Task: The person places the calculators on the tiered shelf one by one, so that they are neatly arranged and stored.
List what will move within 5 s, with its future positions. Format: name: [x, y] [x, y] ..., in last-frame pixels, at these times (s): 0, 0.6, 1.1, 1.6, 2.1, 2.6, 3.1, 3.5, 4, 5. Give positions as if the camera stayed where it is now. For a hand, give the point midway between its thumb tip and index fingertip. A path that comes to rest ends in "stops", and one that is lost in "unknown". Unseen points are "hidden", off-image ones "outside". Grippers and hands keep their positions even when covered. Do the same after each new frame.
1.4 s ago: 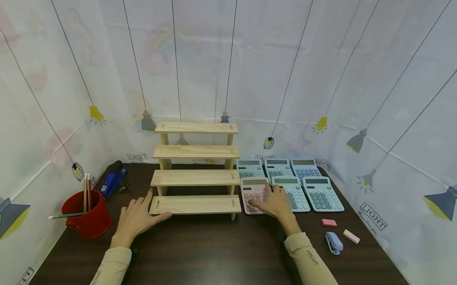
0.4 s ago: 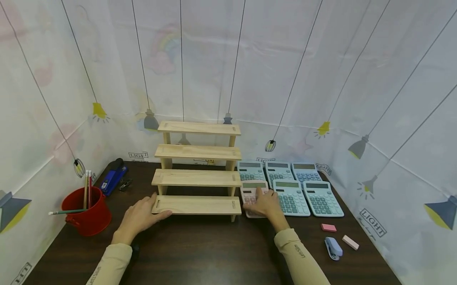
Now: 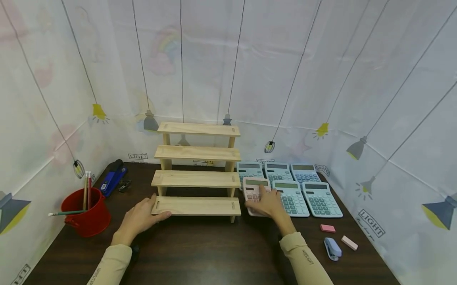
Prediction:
pink calculator: [258, 196] [264, 179] [262, 157] [246, 142] [236, 135] [230, 130] [223, 129] [213, 127] [195, 126] [182, 124]
right hand: [261, 191] [267, 175] [263, 156] [249, 142] [240, 137] [231, 131] [228, 130] [218, 127] [202, 127] [191, 122]

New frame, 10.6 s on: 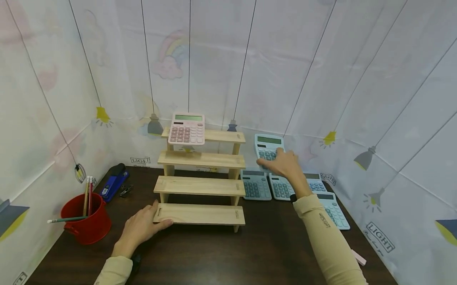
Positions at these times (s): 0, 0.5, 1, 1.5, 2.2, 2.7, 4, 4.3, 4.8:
light blue calculator: [271, 152] [257, 139] [243, 136] [239, 133] [236, 133] [227, 131] [221, 131] stops
right hand: [275, 154] [262, 142] [249, 137] [244, 135] [240, 137] [232, 135] [236, 135] [249, 141] [280, 167]

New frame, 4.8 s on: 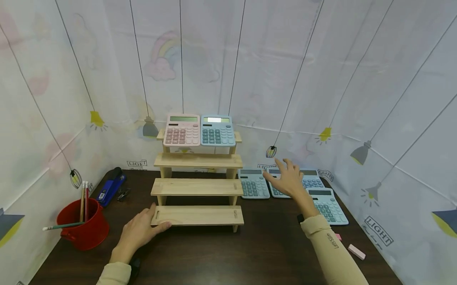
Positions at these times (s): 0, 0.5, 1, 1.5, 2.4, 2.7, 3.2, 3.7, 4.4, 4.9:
light blue calculator: [326, 206] [326, 206] [326, 206] [325, 207] [325, 207] [326, 205] [321, 197] [306, 187] [272, 171] [252, 164]
right hand: [277, 165] [306, 180] [325, 189] [326, 199] [324, 203] [325, 200] [321, 192] [306, 184] [276, 171] [257, 165]

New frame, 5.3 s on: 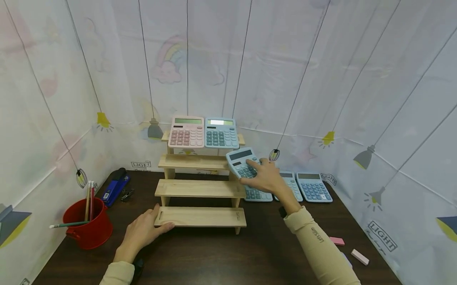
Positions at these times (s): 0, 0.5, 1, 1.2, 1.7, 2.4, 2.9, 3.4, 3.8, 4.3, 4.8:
light blue calculator: [245, 166] [236, 168] [230, 168] [228, 168] [224, 165] [222, 165] [210, 163] [197, 162] [186, 160] stops
right hand: [251, 169] [242, 170] [236, 170] [234, 168] [227, 163] [226, 169] [213, 170] [200, 167] [188, 165] [187, 162] [192, 162]

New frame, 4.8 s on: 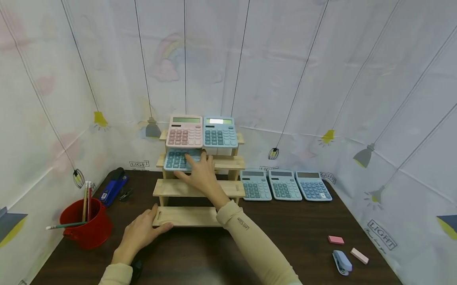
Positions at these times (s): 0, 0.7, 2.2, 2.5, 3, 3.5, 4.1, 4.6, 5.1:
light blue calculator: [255, 185] [255, 185] [255, 185] [255, 185] [254, 185] [255, 187] [257, 184] [262, 180] [266, 175]
right hand: [190, 162] [248, 170] [262, 185] [259, 185] [258, 186] [257, 188] [260, 185] [266, 182] [268, 178]

